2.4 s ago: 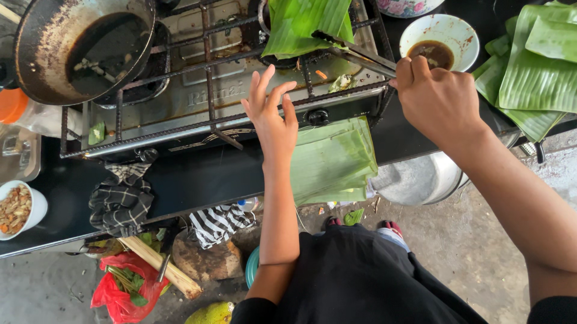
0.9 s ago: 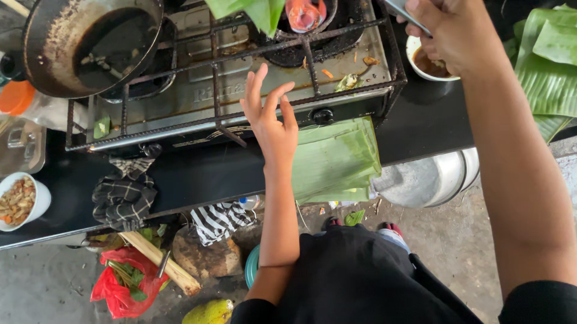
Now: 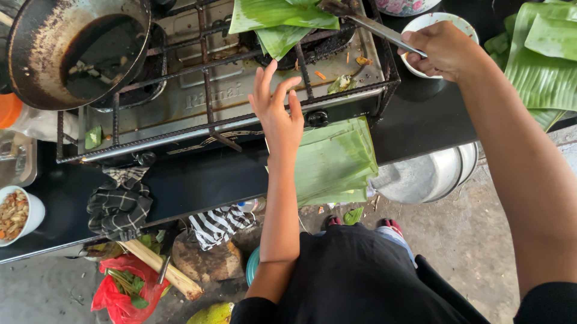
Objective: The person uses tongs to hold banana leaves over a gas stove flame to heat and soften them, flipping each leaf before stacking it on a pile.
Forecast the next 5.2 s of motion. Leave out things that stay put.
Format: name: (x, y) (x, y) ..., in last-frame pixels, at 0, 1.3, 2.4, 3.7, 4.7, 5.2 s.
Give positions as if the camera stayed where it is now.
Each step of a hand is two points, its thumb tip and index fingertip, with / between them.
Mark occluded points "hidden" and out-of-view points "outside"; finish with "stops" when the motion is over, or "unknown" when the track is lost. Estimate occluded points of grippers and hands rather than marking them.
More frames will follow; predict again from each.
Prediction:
metal tongs: (371, 27) (417, 24) outside (420, 47) (437, 40) outside
large banana leaf: (279, 13) (305, 17) (569, 71) (526, 49) (526, 49) hidden
small banana leaf piece: (281, 40) (302, 46) (372, 20) (372, 20) (323, 22) hidden
left hand: (292, 94)/(299, 83) (289, 95)/(297, 86) (434, 104)/(449, 97) (378, 120)/(393, 111) (329, 114)/(343, 107) (357, 107)/(368, 100)
right hand: (405, 36)/(402, 54) (456, 28)/(450, 41) outside (451, 64)/(442, 78) (461, 47)/(449, 65) outside

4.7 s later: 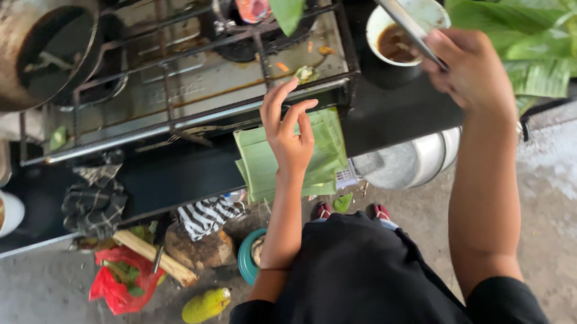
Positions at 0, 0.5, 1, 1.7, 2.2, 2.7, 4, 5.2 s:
metal tongs: (408, 27) (566, 93) (449, 80) (356, 101) (378, 86) (409, 56) (271, 27) (298, 36)
small banana leaf piece: (288, 14) hidden hidden hidden hidden (444, 40) stops
banana leaf with loose fibers: (288, 155) (288, 155) (288, 155) (302, 155) (238, 153) (234, 30) (221, 25) (221, 25)
left hand: (300, 111)/(312, 104) (329, 102)/(340, 95) (269, 170)/(244, 169) (270, 149)/(255, 146) (196, 145)/(194, 138) (201, 22)/(173, 21) (235, 79)/(229, 66) (235, 82)/(230, 70)
right hand: (433, 34)/(422, 53) outside (498, 109)/(494, 110) (397, 130)/(400, 127) (413, 123)/(409, 120) (447, 123)/(443, 125) (313, 47)/(320, 57) (334, 57)/(350, 76)

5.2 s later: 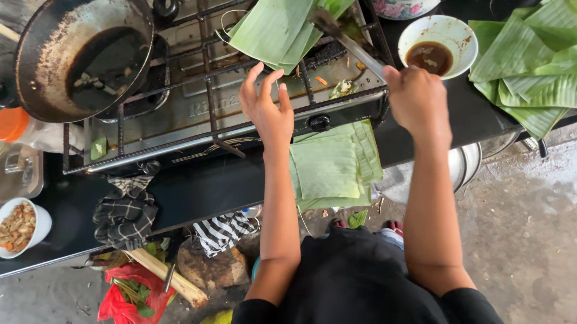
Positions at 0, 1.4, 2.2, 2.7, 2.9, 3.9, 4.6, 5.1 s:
metal tongs: (352, 45) hidden (299, 42) (300, 49) (305, 64) (397, 24) (365, 35) (364, 35)
banana leaf with loose fibers: (279, 30) hidden (298, 20) (284, 27) stops
right hand: (388, 66)/(399, 85) outside/(405, 5) (321, 69)/(338, 71) (313, 76)/(336, 75) (338, 80)/(363, 82) (422, 36)/(428, 59) (402, 49)/(413, 73) (395, 52)/(402, 74)

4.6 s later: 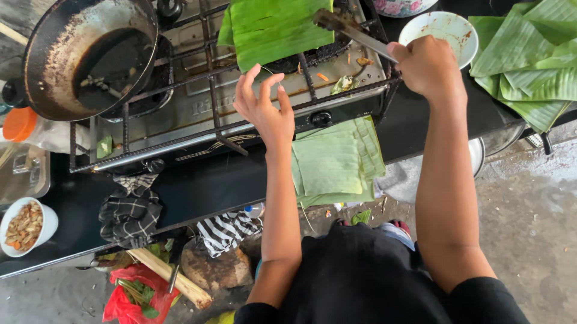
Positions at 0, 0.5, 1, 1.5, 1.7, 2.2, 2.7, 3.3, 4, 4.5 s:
metal tongs: (356, 34) (355, 34) (341, 33) (315, 36) (304, 38) (306, 36) (307, 34) (295, 54) (379, 26) (384, 27)
banana leaf with loose fibers: (278, 29) (278, 29) (262, 31) (268, 28) (270, 26) (271, 27) (272, 25) (271, 34) (298, 31) (299, 31)
left hand: (281, 89)/(282, 78) (279, 86)/(279, 76) (273, 89)/(273, 79) (269, 91)/(270, 82) (270, 92)/(272, 83) (276, 92)/(277, 82) (278, 92)/(278, 82) (265, 95)/(272, 89) (273, 95)/(278, 89) (286, 92)/(282, 75)
right hand: (392, 46)/(405, 68) (386, 49)/(394, 70) (367, 41)/(367, 64) (370, 18)/(380, 22) (350, 57)/(350, 42) (346, 59)/(352, 47) (342, 58)/(354, 50) (332, 77)/(344, 65) (402, 31)/(407, 47) (407, 32)/(413, 46)

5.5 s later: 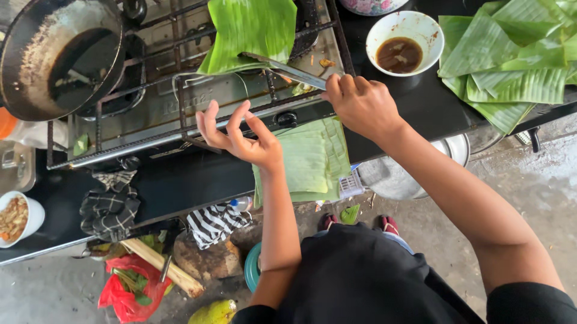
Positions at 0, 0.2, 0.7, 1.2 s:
metal tongs: (287, 71) (323, 58) outside (483, 126)
banana leaf with loose fibers: (251, 32) (258, 19) (507, 39) (489, 66)
left hand: (245, 114)/(247, 106) (273, 116)/(276, 108) (377, 115)/(392, 110) (412, 113)/(430, 109)
right hand: (324, 93)/(338, 82) (359, 90)/(379, 81) outside (498, 164)/(531, 166)

